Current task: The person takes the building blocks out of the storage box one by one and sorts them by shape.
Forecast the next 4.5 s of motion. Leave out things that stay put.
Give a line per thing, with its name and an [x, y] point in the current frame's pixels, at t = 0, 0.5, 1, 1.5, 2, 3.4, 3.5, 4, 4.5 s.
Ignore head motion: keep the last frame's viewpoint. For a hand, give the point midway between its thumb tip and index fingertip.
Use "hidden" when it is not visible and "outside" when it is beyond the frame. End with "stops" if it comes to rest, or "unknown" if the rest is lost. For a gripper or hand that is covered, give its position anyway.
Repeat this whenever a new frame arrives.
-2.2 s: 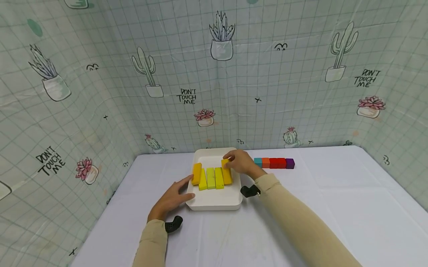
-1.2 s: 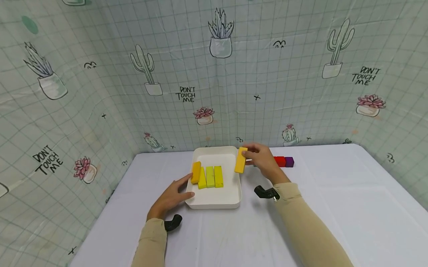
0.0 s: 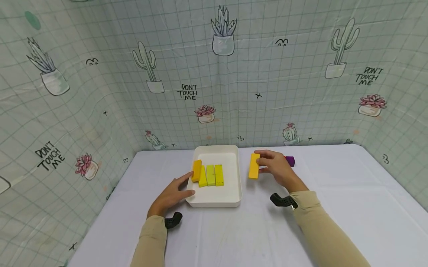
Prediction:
orange-yellow rectangular block: [254, 166] [262, 171] [264, 177] [262, 180] stops
right hand: [256, 156] [263, 160] [264, 165] [262, 168] [261, 170] [263, 166] [262, 164] [243, 158] [230, 157]

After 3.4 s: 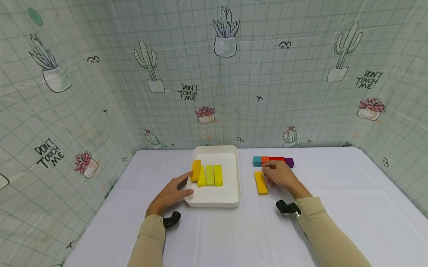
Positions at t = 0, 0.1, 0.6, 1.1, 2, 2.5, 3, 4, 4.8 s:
right hand: [263, 168] [261, 166] [243, 159] [229, 158] [220, 161] [217, 165] [219, 169] [218, 168] [217, 165]

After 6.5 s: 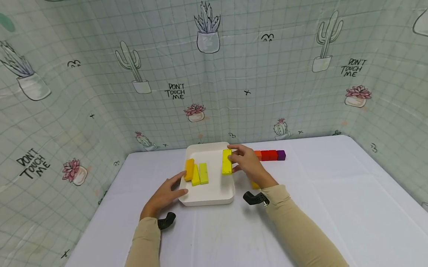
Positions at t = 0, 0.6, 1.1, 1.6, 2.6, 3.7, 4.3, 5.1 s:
bright yellow rectangular block: [227, 162] [237, 161] [247, 158] [252, 157] [264, 166] [264, 176] stops
right hand: [229, 151] [239, 150] [249, 149] [254, 147] [265, 157] [263, 166] stops

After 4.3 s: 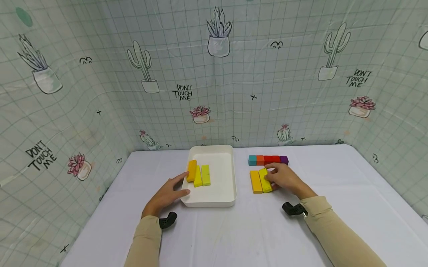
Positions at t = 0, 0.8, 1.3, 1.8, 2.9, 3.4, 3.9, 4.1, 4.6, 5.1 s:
right hand: [265, 172] [266, 170] [256, 161] [229, 160] [210, 163] [207, 169] stops

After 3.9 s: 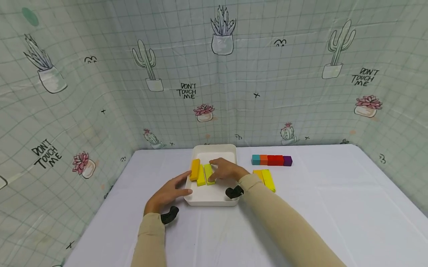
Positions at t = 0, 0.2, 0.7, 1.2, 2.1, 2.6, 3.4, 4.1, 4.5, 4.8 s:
pale yellow rectangular block: [209, 174] [209, 174] [209, 173] [210, 172] [210, 170] [208, 167] [213, 158] [216, 156] [220, 154] [223, 153]
right hand: [211, 170] [211, 170] [211, 169] [212, 167] [213, 163] [211, 160] [216, 152] [219, 150] [223, 147] [226, 146]

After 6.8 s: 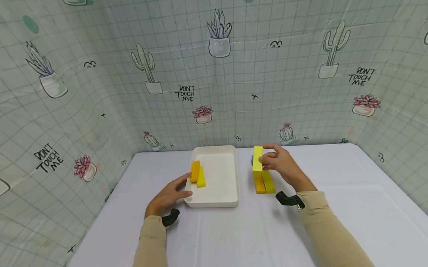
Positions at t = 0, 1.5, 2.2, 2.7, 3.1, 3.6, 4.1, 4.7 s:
pale yellow rectangular block: [257, 159] [277, 175] [277, 179] stops
right hand: [261, 152] [278, 168] [276, 172] [277, 173] [277, 173] [278, 171] [272, 163] [247, 157]

